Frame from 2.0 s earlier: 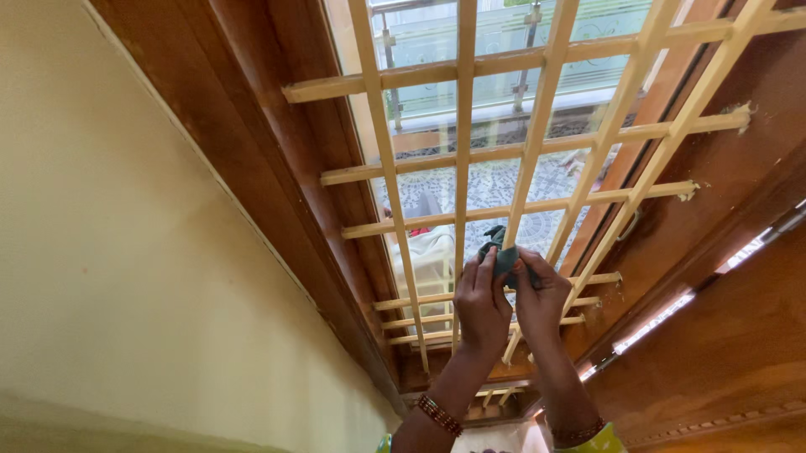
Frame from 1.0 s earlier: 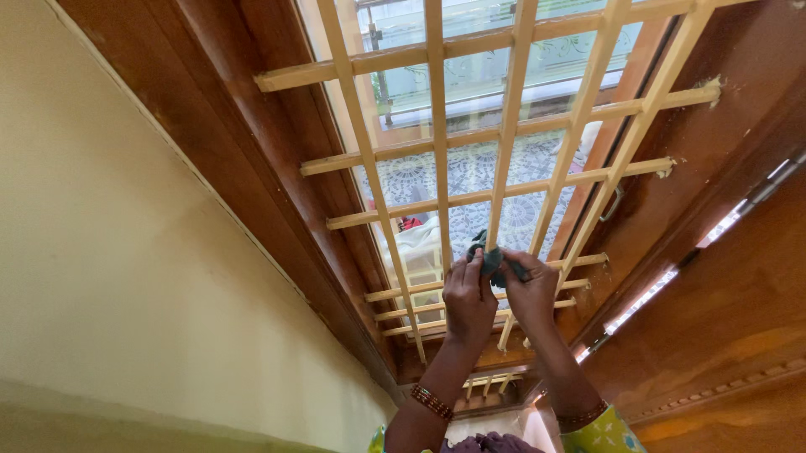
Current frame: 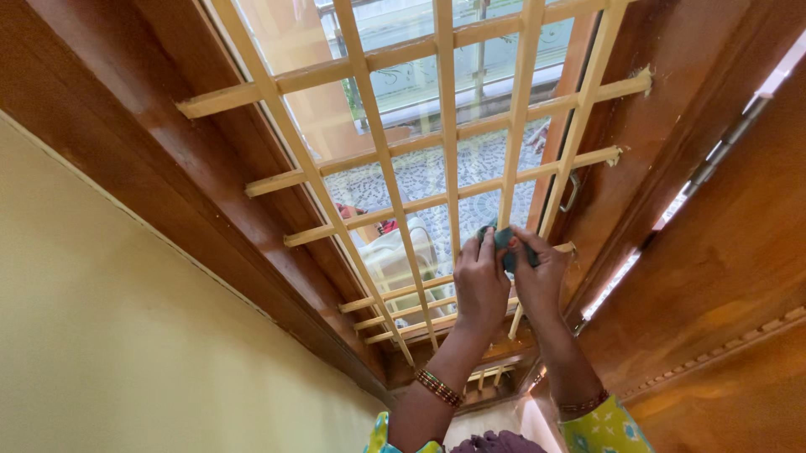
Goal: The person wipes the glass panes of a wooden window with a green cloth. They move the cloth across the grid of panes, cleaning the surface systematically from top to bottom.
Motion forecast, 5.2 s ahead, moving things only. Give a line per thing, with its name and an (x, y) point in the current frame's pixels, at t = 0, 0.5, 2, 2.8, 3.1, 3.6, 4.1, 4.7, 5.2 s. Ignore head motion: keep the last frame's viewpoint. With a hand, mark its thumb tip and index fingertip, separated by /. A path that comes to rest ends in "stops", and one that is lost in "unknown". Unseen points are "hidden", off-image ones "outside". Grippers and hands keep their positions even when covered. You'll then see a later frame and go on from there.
dark green cloth: (505, 244) (512, 216) (558, 240) (562, 236) (562, 253) (512, 220) (508, 222) (506, 245) (512, 193)
left hand: (499, 251)/(490, 229) (505, 227)/(495, 203) (556, 249)/(547, 224) (554, 249)/(551, 221) (559, 268)/(554, 241) (510, 235)/(503, 207) (505, 228)/(495, 208) (502, 253)/(496, 230) (507, 206)/(501, 185)
right hand: (512, 240)/(512, 228) (522, 210)/(522, 199) (562, 243)/(564, 228) (568, 237)/(568, 224) (574, 251)/(568, 237) (524, 220)/(526, 209) (518, 225)/(517, 206) (515, 249)/(514, 232) (526, 198)/(526, 183)

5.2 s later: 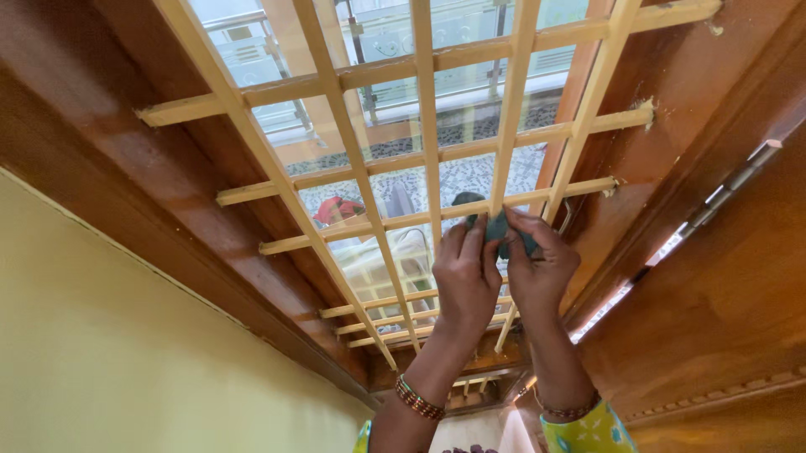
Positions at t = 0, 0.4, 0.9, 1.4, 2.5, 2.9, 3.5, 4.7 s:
dark green cloth: (495, 226) (481, 284) (426, 241) (427, 290) (394, 305) (338, 269) (356, 306) (250, 284)
left hand: (489, 242)/(483, 218) (478, 290)/(474, 269) (419, 255)/(405, 231) (419, 298)/(407, 275) (384, 323)/(368, 299) (333, 286)/(317, 263) (351, 314)/(339, 296) (253, 308)/(228, 288)
right hand: (511, 231)/(511, 216) (488, 289)/(489, 269) (444, 249)/(441, 227) (435, 290)/(436, 274) (414, 306)/(414, 291) (359, 273)/(353, 264) (373, 308)/(367, 297) (280, 295)/(270, 276)

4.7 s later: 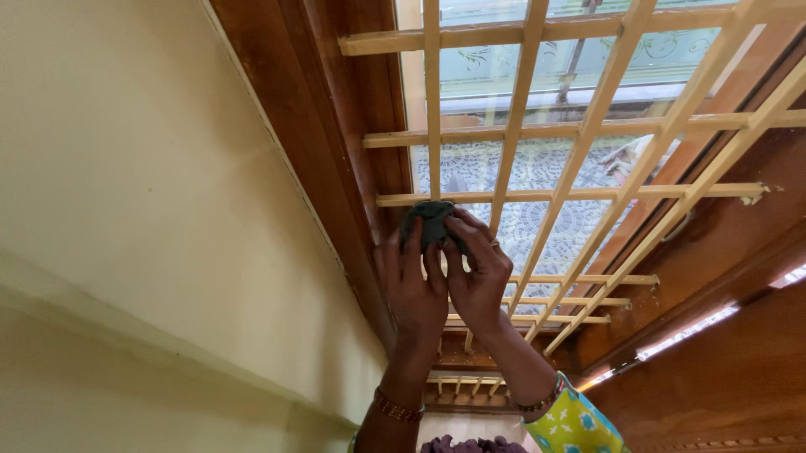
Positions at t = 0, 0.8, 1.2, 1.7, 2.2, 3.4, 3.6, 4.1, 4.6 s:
dark green cloth: (432, 224) (428, 236) (430, 256) (429, 309) (414, 272) (452, 301) (456, 289) (462, 290) (490, 297)
left hand: (432, 247)/(420, 223) (419, 248)/(412, 224) (424, 264)/(417, 246) (434, 313)/(420, 303) (414, 287)/(408, 267) (452, 311)/(450, 294) (456, 308)/(458, 287) (461, 302)/(462, 280) (500, 302)/(506, 277)
right hand: (449, 241)/(449, 221) (443, 244)/(445, 229) (445, 262)/(445, 253) (441, 314)/(433, 301) (426, 293)/(412, 266) (458, 315)/(456, 298) (466, 311)/(466, 294) (470, 315)/(468, 289) (513, 304)/(512, 276)

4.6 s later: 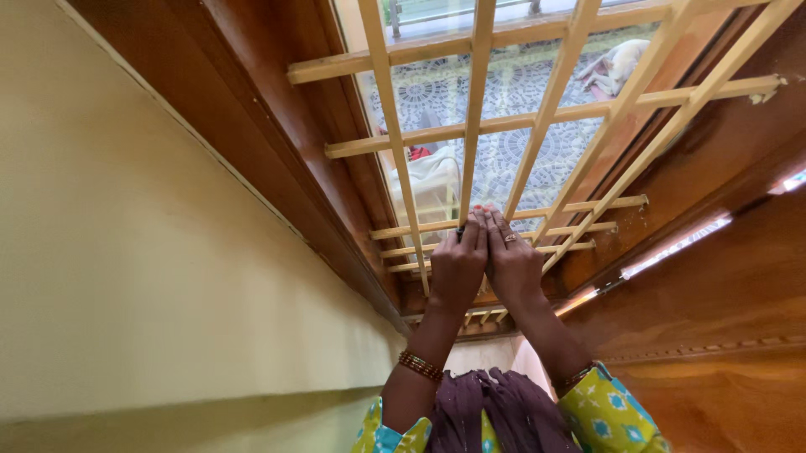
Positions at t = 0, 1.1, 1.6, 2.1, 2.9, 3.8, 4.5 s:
dark green cloth: (463, 234) (560, 270) (613, 237) (676, 199) (634, 220) hidden (535, 233)
left hand: (475, 239)/(479, 210) (547, 274)/(553, 249) (600, 216)/(605, 196) (651, 218)/(662, 188) (616, 231)/(627, 204) (573, 240)/(575, 213) (530, 246)/(528, 220)
right hand: (489, 239)/(486, 208) (572, 266)/(562, 248) (610, 203)/(614, 185) (678, 199)/(684, 186) (637, 218)/(643, 202) (587, 225)/(591, 200) (546, 237)/(541, 215)

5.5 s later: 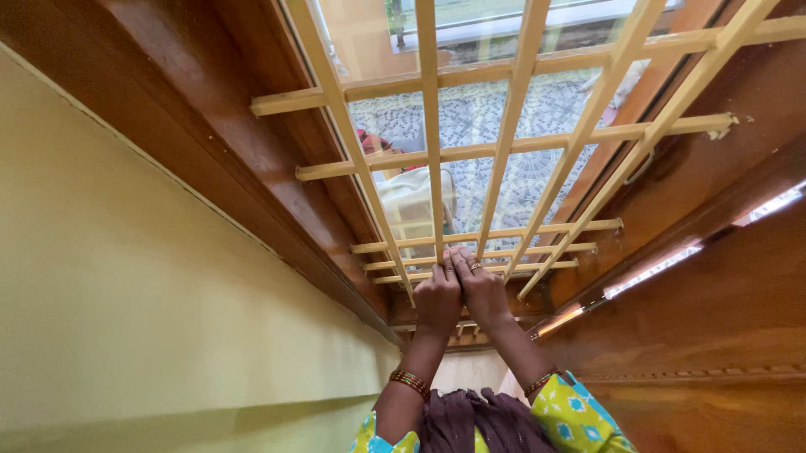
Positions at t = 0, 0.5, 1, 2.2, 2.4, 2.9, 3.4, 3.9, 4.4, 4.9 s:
dark green cloth: (450, 282) (423, 290) (409, 303) (386, 211) (381, 198) (388, 199) (407, 152) (409, 163) (408, 173) (421, 190)
left hand: (449, 272)/(443, 249) (427, 295)/(412, 272) (404, 309)/(394, 280) (398, 253)/(389, 213) (399, 218)/(384, 186) (402, 220)/(392, 194) (397, 191)/(389, 175) (410, 214)/(403, 201) (396, 217)/(392, 190) (405, 224)/(414, 186)
right hand: (460, 270)/(452, 246) (439, 296)/(436, 283) (420, 308)/(414, 297) (403, 281)/(402, 231) (402, 262)/(397, 202) (371, 294)/(398, 226) (413, 211)/(413, 163) (381, 223)/(403, 175) (399, 222)/(402, 172) (398, 253)/(439, 195)

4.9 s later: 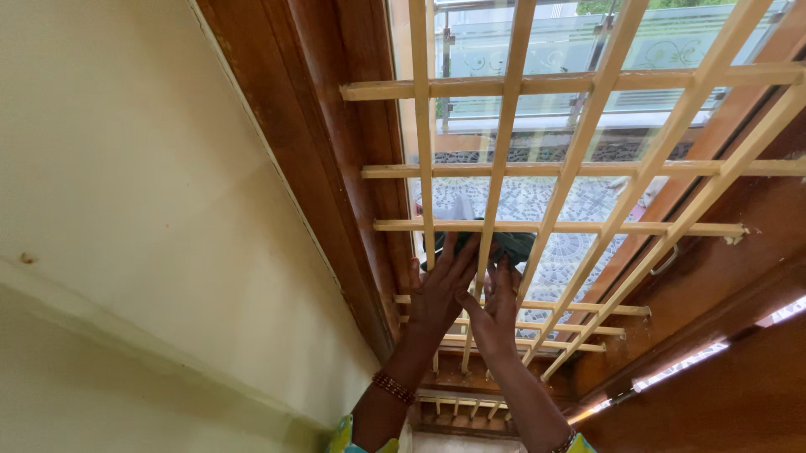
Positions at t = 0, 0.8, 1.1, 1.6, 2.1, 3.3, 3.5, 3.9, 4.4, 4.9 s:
dark green cloth: (485, 247) (489, 250) (496, 249) (512, 243) (519, 239) (543, 245) (564, 221) (556, 266) (594, 235) (640, 216)
left hand: (466, 272)/(482, 242) (459, 266)/(483, 239) (470, 278)/(483, 241) (464, 268)/(496, 236) (493, 256)/(508, 226) (464, 259)/(521, 238) (491, 306)/(486, 260) (551, 317)/(558, 279) (625, 289)/(601, 243) (657, 253)/(636, 220)
right hand: (458, 294)/(499, 254) (556, 275)/(507, 261) (559, 262)/(518, 238) (535, 282)/(540, 236) (537, 277)/(557, 232) (517, 294)/(541, 242) (530, 274)/(578, 218) (553, 285)/(554, 264) (597, 277)/(589, 246) (629, 269)/(656, 225)

